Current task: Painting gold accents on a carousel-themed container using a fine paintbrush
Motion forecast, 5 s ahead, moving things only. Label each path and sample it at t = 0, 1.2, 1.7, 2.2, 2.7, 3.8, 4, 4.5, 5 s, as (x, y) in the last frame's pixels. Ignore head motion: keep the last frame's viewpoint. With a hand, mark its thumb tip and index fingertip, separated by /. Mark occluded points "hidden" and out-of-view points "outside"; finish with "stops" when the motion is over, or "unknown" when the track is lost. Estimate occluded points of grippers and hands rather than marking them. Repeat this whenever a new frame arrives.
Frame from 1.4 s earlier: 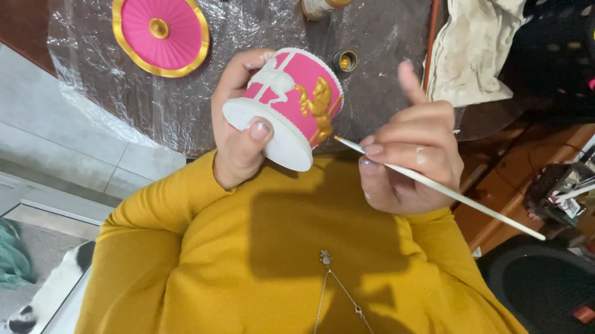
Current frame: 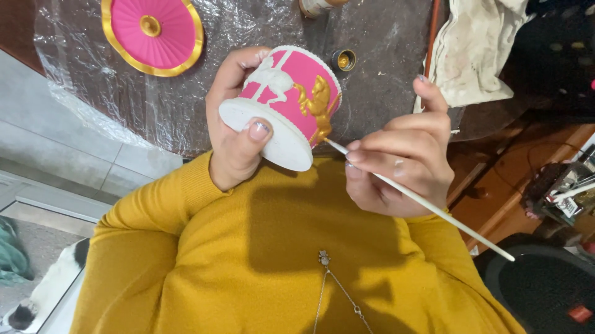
pink and white carousel container: (284, 103) (284, 102) (287, 102) (288, 91) (281, 93) (287, 94) (290, 104) (277, 136) (280, 147)
white fine paintbrush: (418, 199) (412, 194) (417, 202) (495, 102) (415, 76) (482, 138) (484, 165) (441, 163) (428, 160)
left hand: (263, 127)/(266, 58) (262, 121)/(270, 61) (263, 120)/(272, 60) (233, 64)/(273, 43) (223, 71)/(269, 42) (237, 85)/(273, 48) (258, 148)/(282, 54) (316, 193)/(231, 84) (253, 117)/(235, 106)
right hand: (355, 156)/(352, 157) (351, 151)/(352, 155) (350, 158)/(348, 162) (420, 84)/(433, 81) (371, 65)/(369, 66) (428, 129)/(435, 122) (425, 160)/(422, 156) (391, 166)/(400, 162) (377, 165)/(387, 160)

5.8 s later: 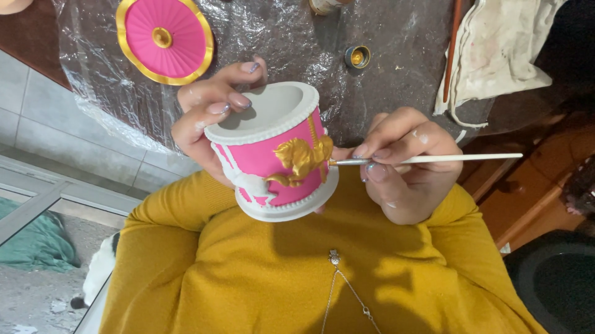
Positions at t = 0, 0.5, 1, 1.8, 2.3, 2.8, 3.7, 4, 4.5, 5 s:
pink and white carousel container: (273, 151) (274, 152) (274, 151) (272, 148) (272, 148) (271, 149) (271, 151) (269, 150) (270, 151) (267, 139)
white fine paintbrush: (425, 160) (425, 160) (423, 161) (424, 163) (423, 161) (422, 162) (423, 163) (421, 163) (422, 162) (449, 153)
left hand: (245, 126)/(224, 112) (248, 133)/(223, 113) (248, 129)/(223, 110) (269, 133)/(227, 98) (256, 111)/(226, 98) (288, 155)/(226, 101) (264, 128)/(224, 102) (266, 130)/(223, 104) (278, 157)/(223, 104) (267, 188)/(221, 75)
right hand: (372, 163)/(384, 161) (373, 164)/(384, 161) (372, 167)/(381, 163) (370, 167)/(382, 165) (370, 166)/(380, 163) (368, 166)/(379, 166) (369, 169)/(382, 168) (367, 170)/(375, 168) (368, 167)/(376, 165) (393, 154)/(409, 155)

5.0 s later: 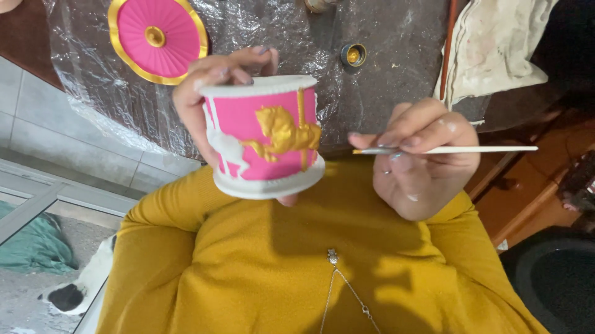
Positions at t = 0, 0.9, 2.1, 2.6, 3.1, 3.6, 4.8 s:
pink and white carousel container: (264, 137) (330, 127) (334, 138) stops
white fine paintbrush: (444, 149) outside (547, 102) (537, 101) (531, 99) (528, 98) (537, 106)
left hand: (265, 187)/(218, 74) (288, 89)/(356, 104) (300, 103)/(364, 125) (299, 103)/(368, 122) (299, 103)/(367, 128) (298, 102)/(364, 131) (298, 105)/(358, 130)
right hand: (389, 151)/(405, 152) (502, 93)/outside (426, 116)/(434, 104) (427, 116)/(425, 104) (420, 116)/(429, 104) (420, 116)/(429, 106) (435, 120)/(450, 105)

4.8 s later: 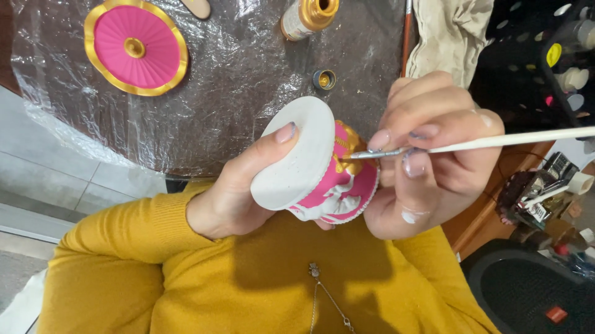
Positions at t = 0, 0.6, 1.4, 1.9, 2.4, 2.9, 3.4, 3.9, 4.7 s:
pink and white carousel container: (316, 162) (317, 163) (308, 150) stops
white fine paintbrush: (479, 144) (486, 152) (491, 202) (479, 195) (477, 193) (471, 191) (467, 192) (466, 193) (467, 200)
left hand: (291, 133)/(338, 157) (292, 133)/(342, 160) (281, 131)/(328, 143) (282, 132)/(314, 126) stops
right hand: (415, 151)/(423, 140) (412, 163)/(413, 154) (418, 177)/(423, 175) (400, 171)/(403, 171) (398, 172)/(401, 167) (397, 171)/(395, 168) (392, 170)/(395, 166) (390, 169)/(393, 169) (388, 171)/(392, 174)

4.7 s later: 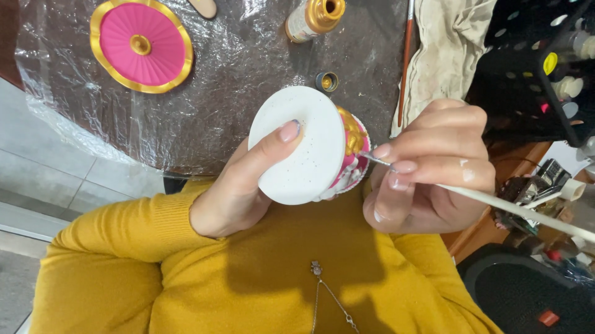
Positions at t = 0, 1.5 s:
white fine paintbrush: (480, 196) (490, 169)
left hand: (294, 130)/(320, 126) (287, 118)/(334, 128)
right hand: (402, 166)/(404, 170) (426, 162)/(416, 150)

